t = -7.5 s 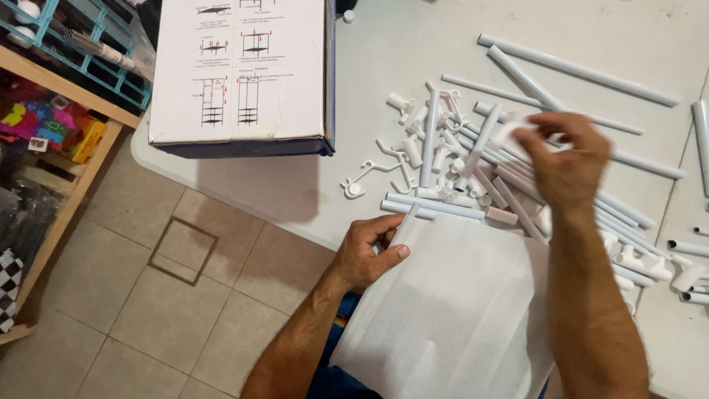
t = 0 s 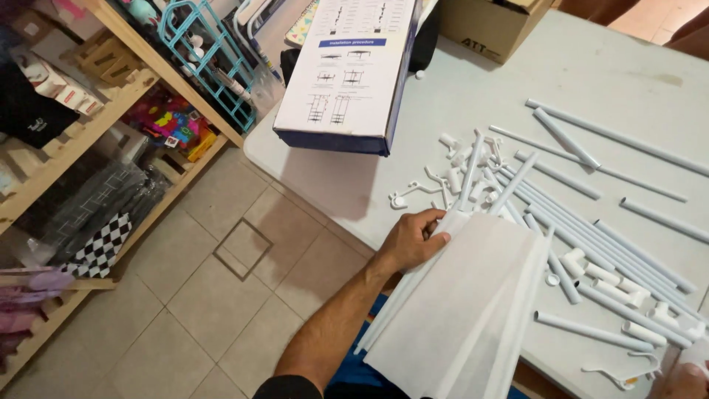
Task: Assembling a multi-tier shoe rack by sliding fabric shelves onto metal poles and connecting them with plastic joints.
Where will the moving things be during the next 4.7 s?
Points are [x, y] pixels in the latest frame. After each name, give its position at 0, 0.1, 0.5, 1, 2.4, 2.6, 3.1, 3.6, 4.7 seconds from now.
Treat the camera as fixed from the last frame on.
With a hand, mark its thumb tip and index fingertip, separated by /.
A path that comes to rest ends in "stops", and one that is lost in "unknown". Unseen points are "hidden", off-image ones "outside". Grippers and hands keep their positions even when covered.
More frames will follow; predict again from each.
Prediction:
white fabric shelf with metal poles: [460, 301] [458, 304] [457, 322] [462, 347] [454, 359] [455, 359] [443, 362] [444, 358] [465, 329]
white plastic corner connector: hidden hidden outside [605, 289] [527, 252] [519, 260] [518, 279] [524, 271] [670, 267]
left hand: [446, 238]/[449, 219] [443, 231]/[445, 220] [433, 242]/[441, 225] [465, 274]/[472, 249] [474, 267]/[489, 267] [478, 266]/[489, 272] [483, 276]/[477, 297] [490, 296]/[489, 283] [353, 290]/[349, 311]

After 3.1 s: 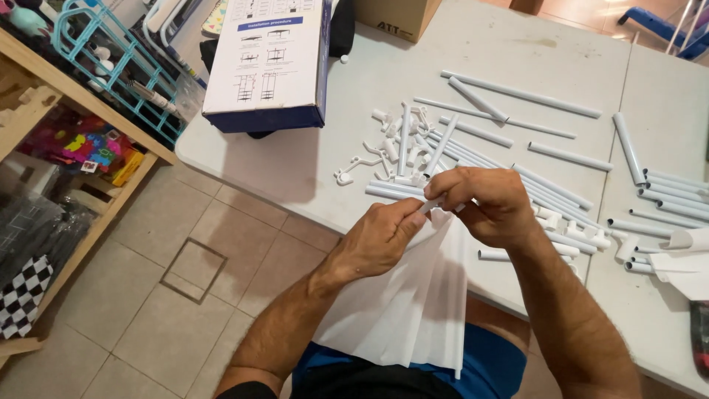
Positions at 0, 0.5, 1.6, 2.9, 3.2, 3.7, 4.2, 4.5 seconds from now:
white fabric shelf with metal poles: [401, 294] [402, 292] [417, 267] [416, 267] [421, 268] [411, 271] [422, 265] [416, 262]
white plastic corner connector: [449, 202] [455, 201] [562, 174] [578, 206] [590, 202] [565, 206] [590, 196] [581, 195]
left hand: [421, 209]/[420, 231] [431, 226]/[429, 218] [311, 258]/[312, 282] [296, 264]/[298, 280] [302, 270]/[304, 278] [301, 261]/[299, 265] [311, 251]/[321, 251] [310, 247]/[316, 256]
right hand: [444, 195]/[446, 214] [441, 212]/[438, 205] [544, 178]/[543, 178] [558, 207]/[553, 200] [567, 206]/[566, 203] [546, 201]/[551, 215] [588, 208]/[570, 200] [576, 203]/[562, 198]

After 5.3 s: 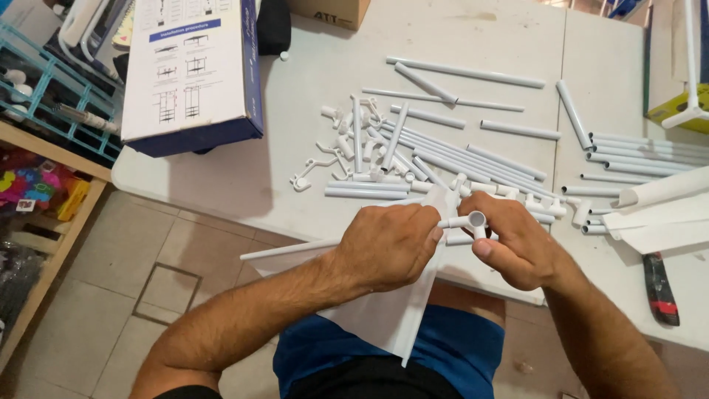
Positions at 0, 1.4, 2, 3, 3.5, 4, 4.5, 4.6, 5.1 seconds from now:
white fabric shelf with metal poles: [371, 297] [362, 299] [320, 270] [346, 270] [347, 246] [493, 192] [503, 154] stops
white plastic corner connector: [474, 222] [487, 246] [497, 239] [375, 11] [338, 33] [334, 113] [378, 184] [379, 194] [392, 203]
left hand: [437, 225]/[425, 232] [433, 238]/[429, 254] [421, 240]/[432, 253] [357, 63]/[374, 82] [324, 77]/[334, 97] [366, 131]/[370, 135] [382, 216]/[391, 188] [356, 198]/[385, 196] [384, 176]/[396, 217]
right hand: [473, 235]/[457, 220] [458, 250]/[475, 236] [471, 244]/[473, 228] [493, 221]/[506, 207] [394, 302]/[387, 283] [588, 151]/[606, 128] [426, 197]/[426, 187] [431, 198]/[428, 191] [435, 200]/[422, 194]

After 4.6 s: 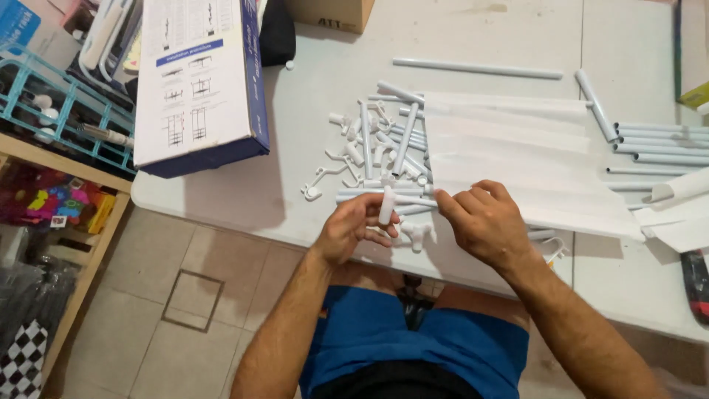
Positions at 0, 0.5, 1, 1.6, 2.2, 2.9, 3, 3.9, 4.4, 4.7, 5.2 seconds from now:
white fabric shelf with metal poles: [518, 161] [517, 158] [514, 162] [510, 178] [492, 187] [469, 177] [469, 180] [444, 170] [450, 146] [454, 121] [449, 127]
white plastic corner connector: [388, 203] [402, 211] [410, 215] [424, 212] [347, 221] [350, 211] [346, 211] [330, 199] [348, 196] [355, 195] [350, 190]
left hand: [364, 209]/[395, 203] [393, 183]/[407, 224] [413, 195]/[412, 231] [430, 203]/[415, 222] [356, 218]/[358, 232] [343, 194]/[355, 205] [343, 195]/[350, 201] [438, 224]/[443, 219] [430, 174]/[428, 170] [433, 143]/[427, 137] [442, 159]/[440, 154]
right hand: [442, 204]/[439, 197] [446, 207]/[432, 201] [445, 208]/[444, 218] [441, 221]/[439, 230] [487, 250]/[495, 227] [505, 248]/[506, 246] [495, 246]/[493, 246] [549, 250]/[571, 240] [545, 250]/[554, 250] [515, 246]/[521, 247] [569, 186]/[570, 180]

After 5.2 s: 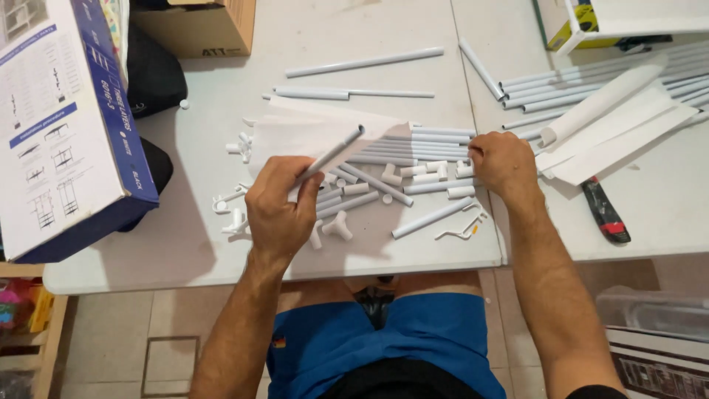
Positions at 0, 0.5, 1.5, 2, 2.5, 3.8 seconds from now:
white fabric shelf with metal poles: [316, 135] [321, 142] [333, 120] [335, 115] [334, 113] [340, 109]
white plastic corner connector: [235, 224] [218, 203] [151, 127] [146, 121] [136, 109] [135, 95]
left hand: [320, 168]/[317, 163] [332, 185]/[333, 183] [328, 110]/[327, 107] [332, 99]/[330, 93] [338, 91]/[333, 86] [344, 78]/[332, 77]
right hand: [473, 151]/[473, 145] [432, 192]/[430, 181] [310, 185]/[310, 190] [349, 159]/[345, 167] [288, 175]/[288, 177] [273, 208]/[266, 210]

